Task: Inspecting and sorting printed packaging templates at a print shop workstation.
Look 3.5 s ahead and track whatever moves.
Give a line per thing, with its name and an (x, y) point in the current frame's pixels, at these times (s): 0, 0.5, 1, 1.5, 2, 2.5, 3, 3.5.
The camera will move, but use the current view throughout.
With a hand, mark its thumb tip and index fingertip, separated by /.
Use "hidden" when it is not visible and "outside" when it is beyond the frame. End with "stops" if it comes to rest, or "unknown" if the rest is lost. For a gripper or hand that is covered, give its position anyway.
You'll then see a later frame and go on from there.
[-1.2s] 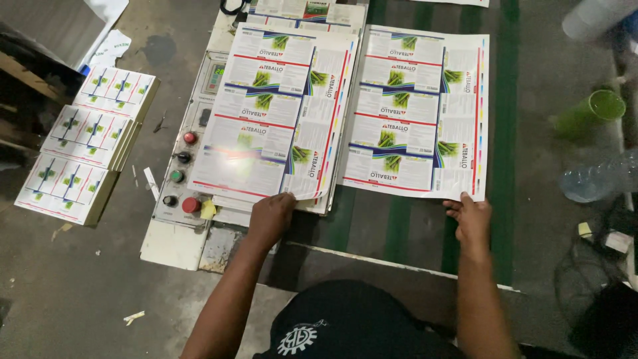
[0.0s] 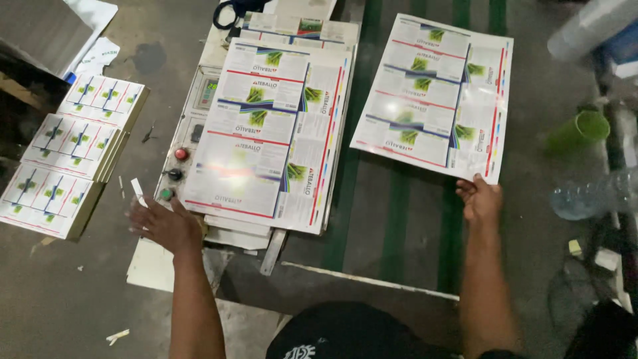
printed Teballo packaging sheet: (435, 97) (429, 101) (405, 105) (409, 47) (414, 10) (414, 3) stops
left hand: (176, 198)/(149, 195) (175, 203)/(145, 204) (170, 205)/(145, 205) (170, 210)/(148, 212) stops
right hand: (476, 177)/(474, 172) (486, 179)/(486, 172) (456, 178)/(456, 175) (452, 110)/(455, 104) (456, 61)/(458, 58) (455, 50)/(456, 47) (458, 55)/(459, 50) (464, 41)/(462, 48)

